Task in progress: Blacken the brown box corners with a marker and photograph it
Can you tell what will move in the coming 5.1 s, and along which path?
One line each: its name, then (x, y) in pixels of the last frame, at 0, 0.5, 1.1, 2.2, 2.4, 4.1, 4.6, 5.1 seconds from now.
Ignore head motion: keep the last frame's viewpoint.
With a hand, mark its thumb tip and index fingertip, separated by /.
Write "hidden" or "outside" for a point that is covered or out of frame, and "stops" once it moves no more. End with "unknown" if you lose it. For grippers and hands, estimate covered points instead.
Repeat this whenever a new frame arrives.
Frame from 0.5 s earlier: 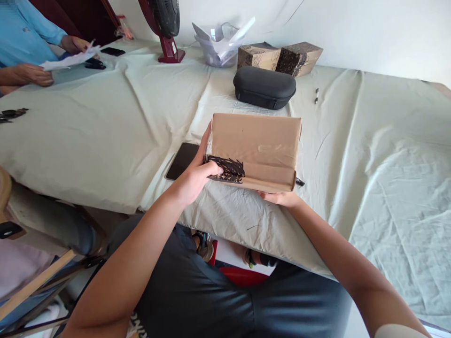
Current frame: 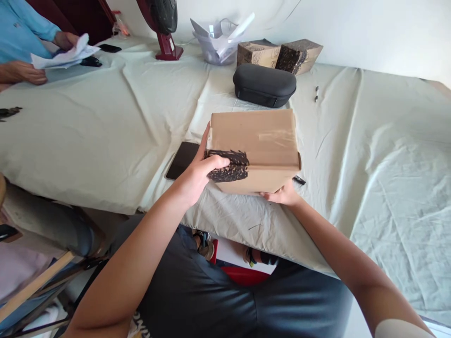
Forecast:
brown cardboard box with a blackened corner: (254, 152) (245, 162) (243, 162) (249, 178) (250, 181) hidden hidden hidden
black marker pen: (298, 179) (298, 179) (282, 161) (325, 121) (304, 125) (316, 156) (299, 171) (292, 169)
left hand: (227, 154)/(225, 122) (234, 153)/(221, 126) (228, 147)/(223, 141) unknown

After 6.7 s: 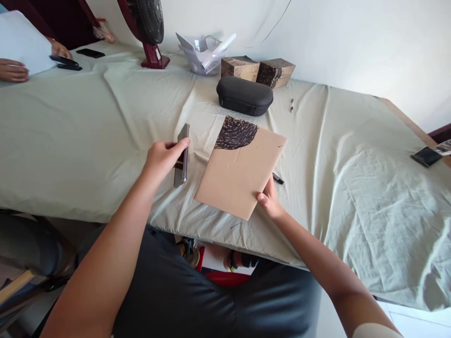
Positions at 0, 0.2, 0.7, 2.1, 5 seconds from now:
brown cardboard box with a blackened corner: (240, 167) (233, 172) (242, 172) (254, 160) (229, 155)
black smartphone in a clear case: (175, 161) (173, 149) (195, 162) (188, 170) (188, 170)
right hand: (257, 195)/(259, 159) (247, 206)/(263, 157) (249, 203)/(261, 157) (278, 181)/(261, 174) (272, 179)/(272, 158)

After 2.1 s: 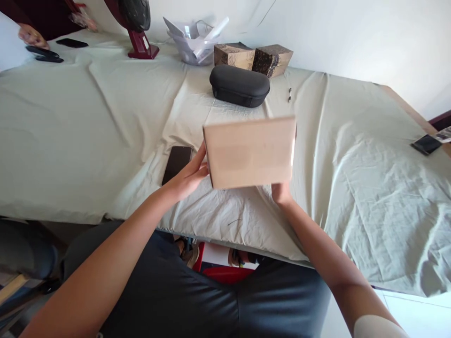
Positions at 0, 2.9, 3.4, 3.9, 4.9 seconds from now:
brown cardboard box with a blackened corner: (250, 153) (223, 148) (225, 150) (219, 145) (246, 145)
left hand: (215, 167)/(214, 136) (169, 123)/(191, 135) unknown
right hand: (276, 174)/(258, 168) (269, 172)/(269, 150) (268, 179)/(278, 157) (277, 173)/(262, 156) (264, 185)/(261, 151)

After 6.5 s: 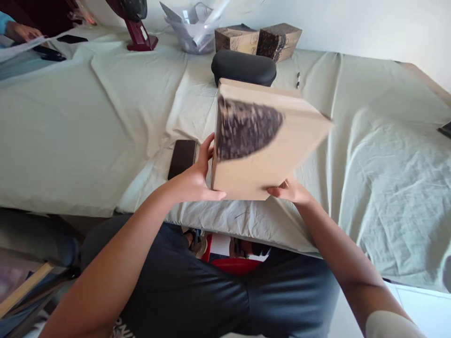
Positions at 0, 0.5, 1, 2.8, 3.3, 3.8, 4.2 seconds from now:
brown cardboard box with a blackened corner: (261, 139) (273, 143) (249, 160) (233, 159) (236, 161) (237, 165) (237, 165)
black marker pen: hidden hidden hidden (277, 153) (313, 139) (273, 126) (255, 128)
left hand: (228, 196)/(218, 135) (236, 212)/(219, 130) (231, 199)/(212, 154) (224, 160)/(201, 120) (223, 158)/(199, 117) (222, 152)/(202, 117) (221, 150)/(201, 119)
right hand: (266, 190)/(259, 169) (260, 196)/(268, 195) (259, 202)/(251, 169) (278, 156)/(272, 150) (297, 144)/(301, 133) (246, 120)/(243, 123) (228, 128)/(235, 128)

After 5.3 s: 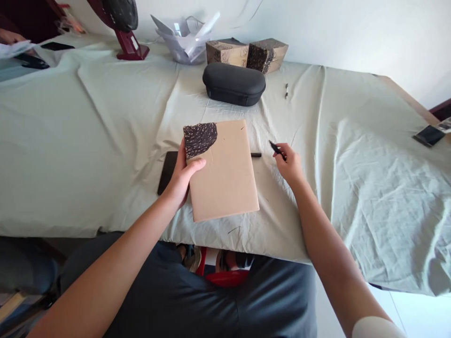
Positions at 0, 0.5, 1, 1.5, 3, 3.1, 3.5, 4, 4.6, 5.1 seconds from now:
brown cardboard box with a blackened corner: (222, 170) (221, 170) (220, 171) (221, 171) (229, 154) (238, 148) (231, 156) (238, 152) (235, 157) (242, 158)
black marker pen: (278, 150) (268, 158) (265, 157) (265, 155) (271, 165) stops
black smartphone in a clear case: (168, 173) (168, 173) (168, 173) (168, 173) (168, 173) (175, 173) (178, 172) (163, 161) (154, 162) (171, 171)
left hand: (206, 161)/(194, 132) (205, 160)/(197, 136) (204, 162)/(197, 139) (203, 162)/(196, 137) (177, 147)/(187, 144) (191, 165)/(179, 158) (196, 168)/(175, 157) (177, 161)/(154, 146) (187, 167)/(143, 124) (202, 177)/(157, 125)
right hand: (275, 158)/(273, 149) (273, 162)/(265, 157) (266, 161)/(258, 156) (270, 158)/(262, 155) (249, 179)/(246, 148) (251, 178)/(250, 149) (245, 186)/(248, 151) (249, 184)/(250, 153) (243, 189)/(247, 152) (242, 190)/(246, 154)

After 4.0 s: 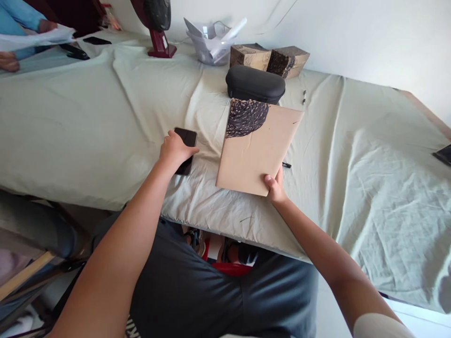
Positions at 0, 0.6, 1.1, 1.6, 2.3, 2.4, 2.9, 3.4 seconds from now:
black smartphone in a clear case: (185, 150) (186, 155) (200, 165) (185, 157) (200, 164) (200, 164) (196, 150) (199, 146)
left hand: (196, 152)/(177, 136) (214, 154)/(190, 110) (227, 164)/(202, 112) (200, 153)/(185, 133) (208, 166)/(194, 147) (208, 166)/(198, 152) (205, 151)/(192, 139) (201, 142)/(196, 137)

